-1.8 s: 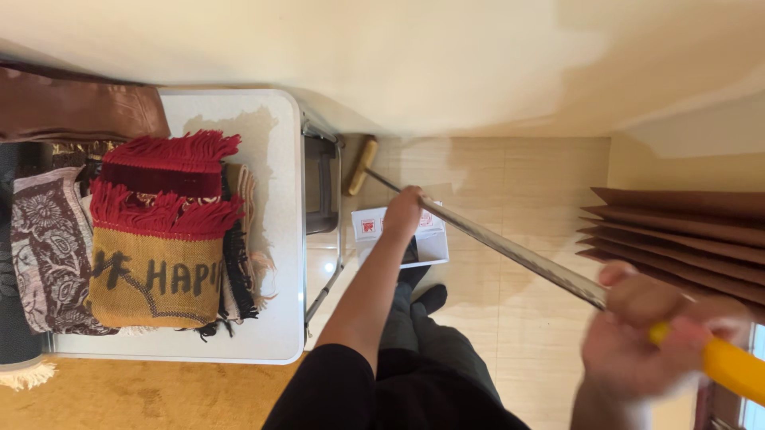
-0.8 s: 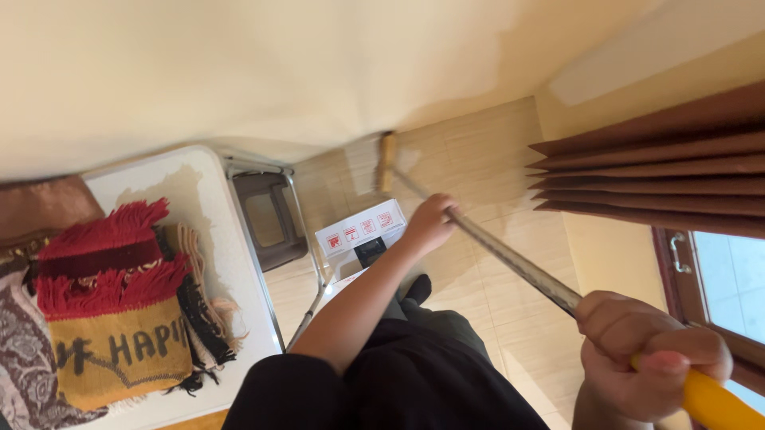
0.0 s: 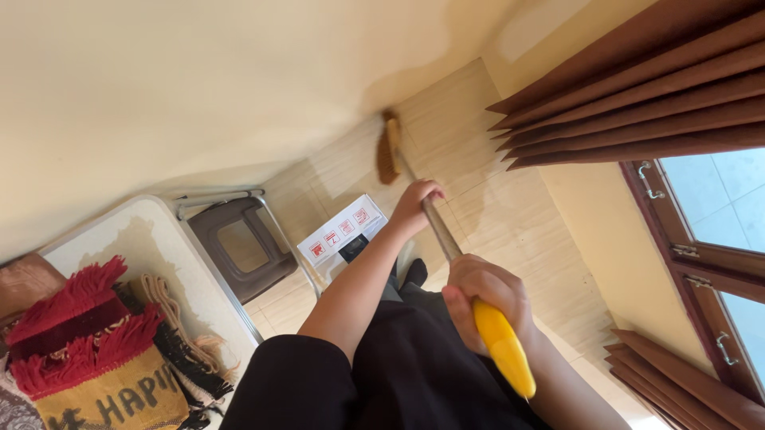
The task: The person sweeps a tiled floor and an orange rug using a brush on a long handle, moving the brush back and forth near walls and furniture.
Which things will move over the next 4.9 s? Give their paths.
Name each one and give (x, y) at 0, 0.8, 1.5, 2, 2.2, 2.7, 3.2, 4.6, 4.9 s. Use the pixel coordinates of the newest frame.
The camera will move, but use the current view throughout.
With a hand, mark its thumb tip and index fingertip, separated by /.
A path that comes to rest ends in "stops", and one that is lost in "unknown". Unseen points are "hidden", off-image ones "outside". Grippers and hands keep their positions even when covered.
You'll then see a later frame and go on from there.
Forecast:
long-handled broom with yellow grip: (435, 223) (316, 230) (359, 218) (336, 205) (362, 193) (368, 211) (363, 186) (463, 232) (455, 209)
left hand: (434, 197)/(440, 196) (321, 217)/(328, 211) (357, 203)/(367, 191) (338, 192)/(345, 182) (373, 175)/(383, 167) (350, 192)/(361, 182) (370, 169)/(380, 166) (459, 204)/(468, 214) (433, 174)/(446, 177)
right hand: (454, 280)/(463, 292) (330, 259)/(342, 269) (410, 293)/(417, 299) (348, 224)/(361, 236) (354, 238)/(366, 252) (448, 268)/(454, 270) (348, 235)/(367, 251) (445, 311)/(467, 329) (512, 318)/(511, 324)

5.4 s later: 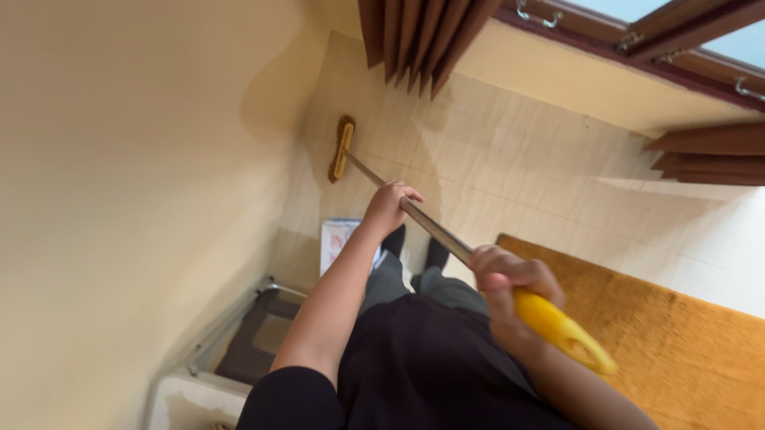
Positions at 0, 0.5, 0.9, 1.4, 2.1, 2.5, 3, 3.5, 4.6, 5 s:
long-handled broom with yellow grip: (424, 221) (374, 164) (433, 196) (383, 160) (418, 186) (395, 154) (461, 219) (463, 240) (430, 261) (406, 268)
left hand: (409, 204)/(419, 200) (374, 150)/(383, 147) (421, 176)/(433, 177) (386, 137)/(386, 133) (425, 168)/(409, 168) (391, 153)/(392, 130) (479, 215)/(476, 211) (417, 257)/(407, 245) (420, 302)/(416, 302) (414, 302)/(411, 301)
right hand: (490, 277)/(500, 286) (382, 208)/(389, 216) (497, 268)/(497, 279) (394, 205)/(404, 216) (474, 259)/(470, 275) (424, 182)/(427, 201) (451, 260)/(458, 287) (479, 307)/(508, 325) (449, 302)/(470, 297) (419, 297)/(439, 301)

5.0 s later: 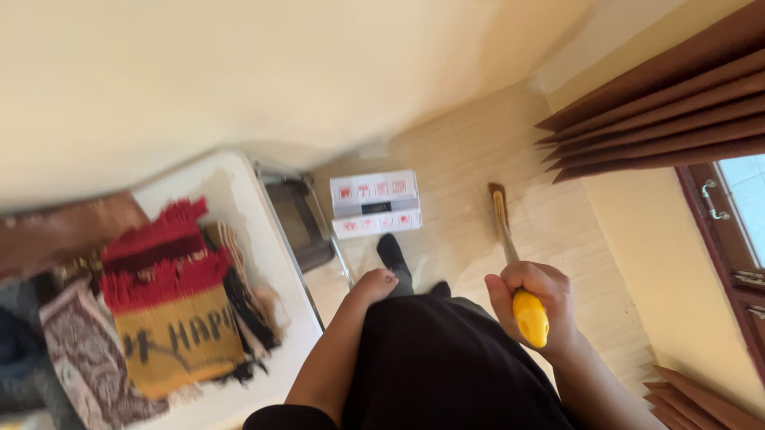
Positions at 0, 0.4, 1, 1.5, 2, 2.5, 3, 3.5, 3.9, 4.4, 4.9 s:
long-handled broom with yellow grip: (508, 244) (476, 225) (435, 211) (426, 204) (430, 209) (476, 224) (580, 269) (696, 312) (650, 195) (689, 180) (725, 121)
left hand: (398, 278)/(394, 275) (352, 245)/(351, 246) (325, 254)/(326, 257) (323, 255)/(322, 259) (345, 252)/(345, 249) (465, 236)/(465, 191) (548, 245)/(552, 237) (620, 264)/(633, 266) (601, 162)/(610, 165) (630, 182)/(633, 188) (657, 126)/(662, 115)
right hand: (489, 274)/(508, 292) (467, 236)/(480, 255) (420, 199)/(434, 219) (412, 191)/(426, 211) (435, 219)/(440, 235) (571, 332)/(564, 337) (673, 333)/(664, 366) outside (719, 264)/(720, 267) outside outside

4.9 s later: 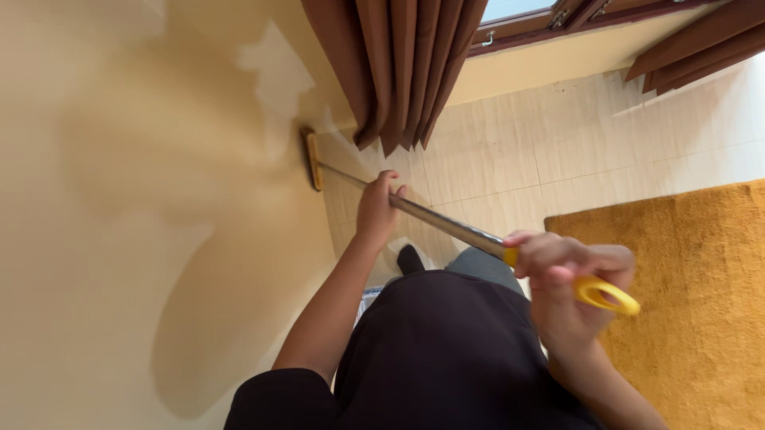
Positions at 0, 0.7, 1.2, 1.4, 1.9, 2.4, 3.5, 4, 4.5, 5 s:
long-handled broom with yellow grip: (421, 213) (427, 239) (389, 208) (384, 194) (445, 208) (439, 195) (388, 184) (478, 228) (444, 233) (533, 269)
left hand: (408, 190)/(398, 181) (424, 230)/(410, 247) (384, 177)/(376, 194) (377, 161)/(369, 178) (428, 185)/(408, 195) (422, 182)/(418, 178) (379, 154)/(372, 166) (465, 199)/(446, 210) (435, 205)/(417, 216) (521, 238)/(498, 243)
right hand: (561, 276)/(580, 264) (496, 206)/(507, 201) (432, 260)/(437, 257) (427, 254)/(431, 247) (556, 255)/(583, 254) (512, 219)/(531, 221) (440, 214)/(456, 213) (599, 267)/(630, 275) (515, 283)/(520, 287) (629, 367)/(633, 374)

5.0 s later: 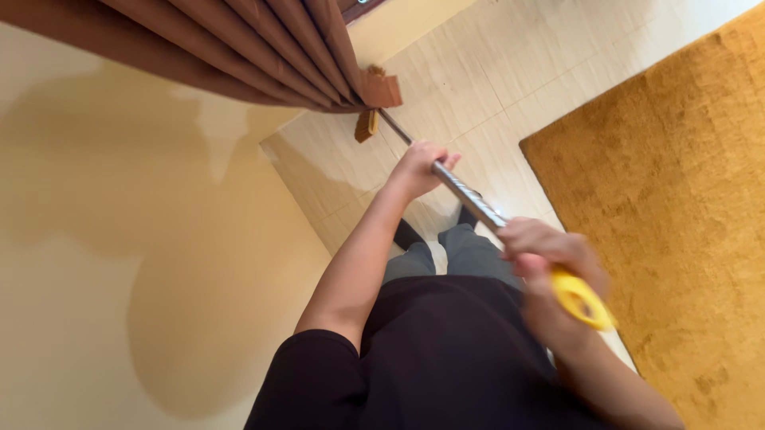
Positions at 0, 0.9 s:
long-handled broom with yellow grip: (454, 185) (542, 237)
left hand: (457, 158)/(437, 171) (517, 209)/(505, 223)
right hand: (530, 256)/(536, 262) (634, 274)/(643, 285)

